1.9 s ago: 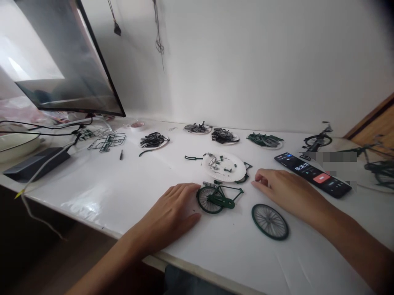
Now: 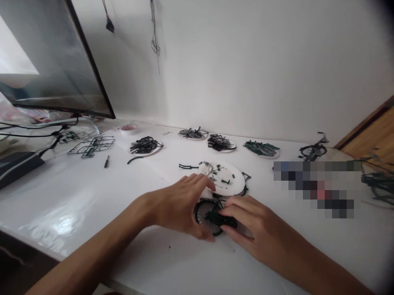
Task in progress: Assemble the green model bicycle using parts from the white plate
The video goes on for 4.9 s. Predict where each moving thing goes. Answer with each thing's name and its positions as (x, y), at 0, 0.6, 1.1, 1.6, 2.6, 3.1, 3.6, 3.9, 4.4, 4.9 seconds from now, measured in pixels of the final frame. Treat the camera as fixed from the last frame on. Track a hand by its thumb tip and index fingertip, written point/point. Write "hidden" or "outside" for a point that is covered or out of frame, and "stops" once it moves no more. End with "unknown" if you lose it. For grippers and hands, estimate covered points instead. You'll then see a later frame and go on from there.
thin silver rod: hidden hidden hidden hidden hidden (228, 197) (206, 208) (200, 213) (199, 216) (196, 219)
left hand: (210, 241)/(215, 194) (213, 235)/(225, 201) (214, 235)/(222, 201) (208, 179)/(211, 177) (238, 193)/(240, 190) (227, 197)/(225, 204) (188, 226)/(194, 203) (191, 227)/(198, 209) (191, 226)/(200, 209) (191, 224)/(197, 212)
right hand: (227, 224)/(219, 219) (228, 223)/(220, 219) (227, 223)/(220, 220) (227, 227)/(219, 223) (234, 198)/(230, 198) (237, 200)/(233, 201) (226, 217)/(215, 217) (219, 218)/(208, 220) (219, 221)/(205, 221) (211, 230)/(203, 224)

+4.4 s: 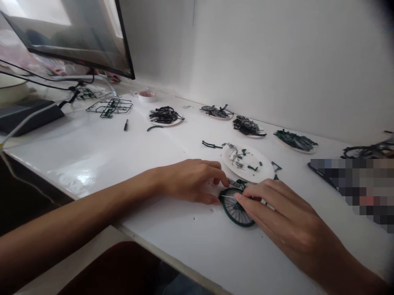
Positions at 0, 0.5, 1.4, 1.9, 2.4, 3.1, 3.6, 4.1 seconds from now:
left hand: (218, 204)/(228, 190) (217, 202)/(224, 191) (217, 202)/(223, 193) (227, 200)/(223, 195) (223, 199)/(220, 203) (226, 201)/(233, 201) (227, 201)/(233, 205) (220, 195)/(232, 201)
right hand: (253, 206)/(238, 203) (250, 214)/(236, 206) (257, 220)/(234, 215) (251, 220)/(235, 213) unknown

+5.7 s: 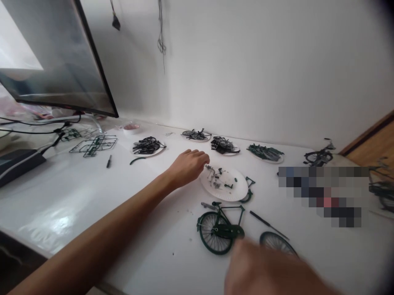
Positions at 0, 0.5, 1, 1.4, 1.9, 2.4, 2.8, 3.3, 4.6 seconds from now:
thin silver rod: hidden hidden hidden hidden hidden (234, 189) (219, 205) (206, 209) (206, 214)
left hand: (205, 162)/(209, 165) (211, 174)/(214, 175) (212, 176)/(216, 177) (218, 171)/(220, 173) (209, 168)/(218, 167) (227, 186)/(233, 191) (198, 205)/(200, 201) (198, 207)/(198, 208) (198, 208)/(198, 210)

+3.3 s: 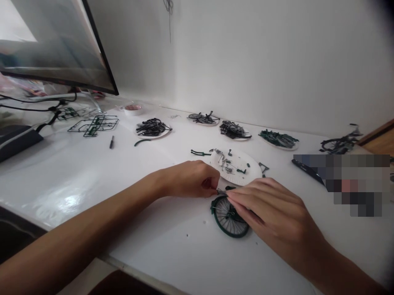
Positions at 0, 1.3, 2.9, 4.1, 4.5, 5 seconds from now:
thin silver rod: (223, 193) (224, 198) (229, 206) hidden (255, 168) (266, 176)
left hand: (210, 191)/(211, 191) (211, 192)/(211, 193) (221, 195)/(230, 199) (223, 159)/(227, 162) (257, 165)/(259, 164) (272, 174)/(263, 169)
right hand: (238, 201)/(229, 200) (241, 212)/(228, 216) (244, 215)/(238, 223) (257, 182)/(252, 186) (258, 172)/(262, 161) (271, 181)/(275, 178)

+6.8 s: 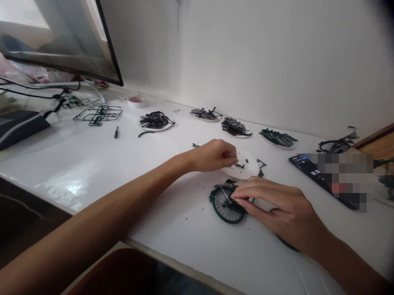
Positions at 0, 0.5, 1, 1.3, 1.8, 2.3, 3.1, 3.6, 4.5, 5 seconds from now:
left hand: (237, 162)/(234, 167) (235, 163)/(233, 168) (233, 165)/(230, 170) (233, 165)/(230, 171) (229, 160)/(228, 166) (216, 212)/(212, 216) (217, 213)/(209, 218) (215, 214)/(210, 217) (212, 210)/(207, 218) (213, 210)/(207, 216)
right hand: (242, 199)/(236, 200) (242, 200)/(235, 199) (240, 199)/(235, 200) (240, 199)/(235, 199) (239, 198)/(235, 200) (237, 197)/(232, 195) (238, 197)/(235, 196) (234, 196)/(231, 197) stops

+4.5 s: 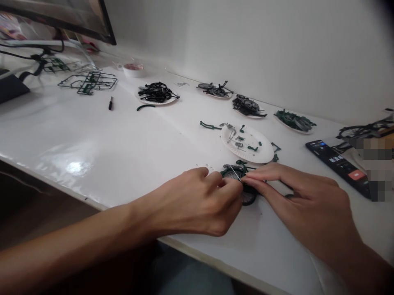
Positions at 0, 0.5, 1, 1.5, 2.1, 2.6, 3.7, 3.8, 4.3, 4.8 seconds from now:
left hand: (225, 195)/(218, 202) (226, 194)/(218, 201) (216, 186)/(213, 190) (213, 178)/(212, 179) (226, 173)/(223, 175) (221, 183)/(226, 170) (221, 182)/(228, 175) (221, 182)/(228, 175) (222, 182)/(228, 175) (224, 184)/(230, 174)
right hand: (253, 177)/(248, 179) (250, 179)/(248, 181) (253, 180)/(245, 181) (253, 182)/(243, 180) (251, 182)/(248, 182) (236, 180)/(229, 182) (238, 183)/(229, 183) (238, 182)/(229, 183) (237, 185)/(230, 184) (263, 181)/(253, 180)

